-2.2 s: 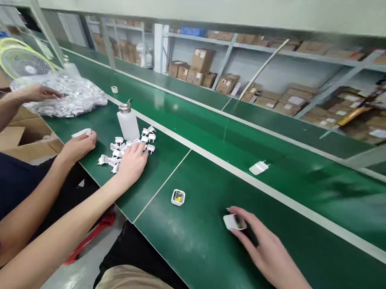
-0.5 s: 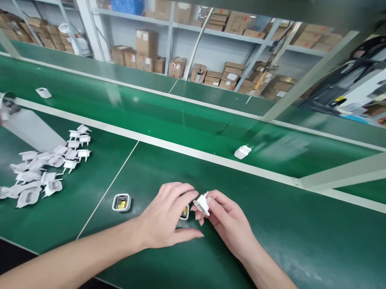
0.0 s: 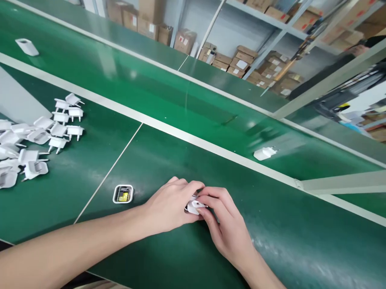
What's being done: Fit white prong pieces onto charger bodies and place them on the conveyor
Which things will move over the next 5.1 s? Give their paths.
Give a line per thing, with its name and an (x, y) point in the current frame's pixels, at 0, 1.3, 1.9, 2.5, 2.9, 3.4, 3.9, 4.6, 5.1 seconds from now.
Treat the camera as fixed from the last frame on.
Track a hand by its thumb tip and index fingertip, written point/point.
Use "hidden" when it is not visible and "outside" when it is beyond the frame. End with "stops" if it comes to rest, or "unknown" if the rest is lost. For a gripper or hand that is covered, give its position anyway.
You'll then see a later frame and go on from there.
left hand: (201, 214)/(200, 199) (203, 219)/(204, 191) (205, 218)/(203, 189) (204, 222)/(204, 187) (197, 219)/(196, 206) (195, 216)/(192, 205) (196, 216)/(190, 205) (204, 223)/(200, 202) (197, 223)/(198, 205)
right hand: (202, 206)/(195, 204) (200, 203)/(192, 201) (200, 202)/(191, 201) (201, 202)/(193, 200) (200, 204)/(193, 202) (200, 203)/(191, 200) (196, 206)/(188, 202) (198, 207)/(198, 202) (193, 212)/(192, 213)

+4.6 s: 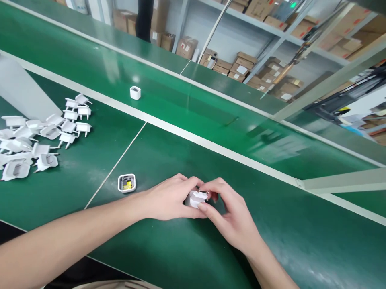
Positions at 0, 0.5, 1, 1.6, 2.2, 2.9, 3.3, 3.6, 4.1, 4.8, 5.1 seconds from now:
white charger body: (191, 201) (191, 207) (196, 204) (194, 204) (193, 206) (191, 206) (193, 204) (196, 208) (195, 203) (193, 206) (193, 206)
white prong piece: (200, 197) (197, 203) (211, 196) (200, 199) (197, 202) (197, 203) (201, 202) (199, 197) (198, 189) (201, 203) (201, 203)
left hand: (207, 216)/(203, 196) (200, 217)/(200, 200) (201, 220)/(202, 199) (201, 219)/(203, 198) (201, 217)/(200, 202) (201, 216)/(198, 203) (206, 223)/(203, 200) (210, 220)/(197, 206) (211, 208)/(204, 204) (209, 227)/(195, 207) (209, 225)/(193, 207)
right hand: (201, 199)/(201, 194) (197, 205)/(195, 205) (209, 191)/(210, 188) (200, 203)/(202, 204) (197, 204)/(201, 212) (194, 204)/(199, 210) (219, 199)/(209, 190) (213, 194)/(205, 190) (216, 189)/(205, 189) (207, 197)/(202, 194) (206, 199)/(200, 197)

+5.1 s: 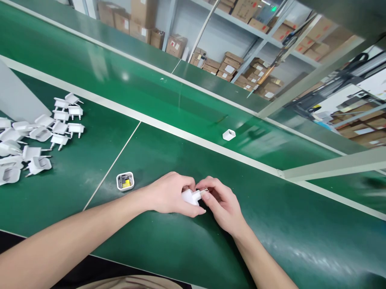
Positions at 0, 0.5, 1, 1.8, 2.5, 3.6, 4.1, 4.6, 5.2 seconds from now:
white charger body: (189, 198) (189, 197) (193, 198) (200, 199) (200, 204) (195, 174) (190, 172) (189, 177) (182, 177)
white prong piece: (197, 195) (198, 197) (203, 198) (210, 197) (212, 202) (196, 171) (192, 163) (191, 168) (190, 173)
white charger body: (229, 135) (229, 135) (229, 135) (229, 135) (229, 135) hidden (246, 145) (203, 205) (203, 205)
left hand: (205, 214)/(189, 199) (200, 214)/(187, 196) (208, 198)/(191, 192) (205, 195)/(196, 195) (211, 203)/(199, 197) (203, 178)/(199, 169) (200, 173)/(184, 176) (199, 177)/(181, 180) (184, 182)/(189, 177)
right hand: (201, 192)/(196, 190) (196, 202)/(194, 193) (198, 201)/(201, 192) (209, 197)/(207, 190) (212, 204)/(207, 195) unknown

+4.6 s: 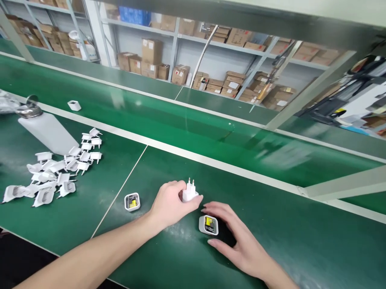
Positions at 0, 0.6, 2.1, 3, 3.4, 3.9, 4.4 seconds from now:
white charger body: (189, 197) (183, 197) (180, 200) (184, 203) (182, 206) stops
white prong piece: (191, 188) (190, 193) (179, 191) (189, 190) (182, 198) stops
left hand: (199, 196)/(182, 200) (186, 202)/(190, 197) (191, 209)/(188, 201) (194, 216)/(188, 206) (194, 220)/(188, 208) (192, 216)/(188, 208) (192, 216)/(188, 207)
right hand: (214, 233)/(208, 211) (188, 191)/(187, 190) (189, 201)/(184, 204) (191, 198)/(200, 200) (191, 205)/(196, 212) (189, 207)/(200, 218) (188, 207)/(194, 216)

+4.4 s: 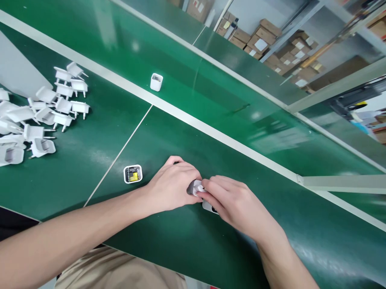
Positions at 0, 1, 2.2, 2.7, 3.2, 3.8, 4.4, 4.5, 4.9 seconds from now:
white charger body: (192, 189) (278, 204) (287, 138) stops
white prong piece: (199, 188) (303, 191) (305, 134) stops
white charger body: (156, 82) (156, 82) hidden (198, 197) (184, 193) stops
white prong piece: hidden hidden hidden hidden hidden (112, 113) (230, 220) (239, 220) (263, 216)
left hand: (200, 196)/(197, 187) (247, 193)/(238, 185) (206, 128)/(208, 128) (196, 216)/(207, 208) (181, 200)/(194, 200) (111, 120)/(117, 114) (224, 223)/(237, 208) (230, 222)/(241, 213) (219, 229)/(228, 204)
right hand: (202, 191)/(205, 199) (276, 185)/(262, 181) (260, 184)/(250, 180) (245, 179)/(239, 174) (242, 177)/(237, 172) (244, 188)/(239, 178) (256, 241)/(245, 198) (251, 233)/(245, 201) (275, 215)/(260, 203)

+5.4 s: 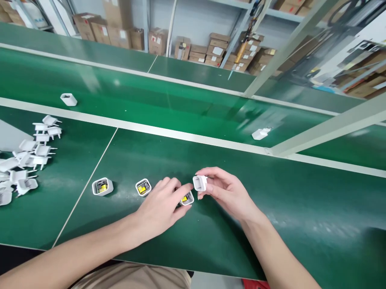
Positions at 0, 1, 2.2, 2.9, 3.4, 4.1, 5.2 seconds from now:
white charger body: (186, 198) (184, 204) (172, 201) (168, 198) (166, 195) (166, 201) (142, 105)
white prong piece: (200, 183) (158, 186) (139, 186) (137, 181) (136, 175) (160, 198) (141, 96)
white charger body: (69, 100) (69, 100) (69, 100) (69, 100) (69, 100) (69, 100) (187, 117)
left hand: (187, 204)/(191, 192) (197, 219)/(183, 201) (199, 214)/(181, 200) (197, 207)/(181, 201) (196, 209)/(183, 200) (195, 213)/(181, 201) (137, 111)/(136, 105)
right hand: (203, 187)/(198, 176) (191, 195)/(199, 202) (184, 200)/(190, 208) (185, 197)/(190, 208) (182, 204)/(186, 203) (188, 211)/(187, 194) (186, 114)/(193, 111)

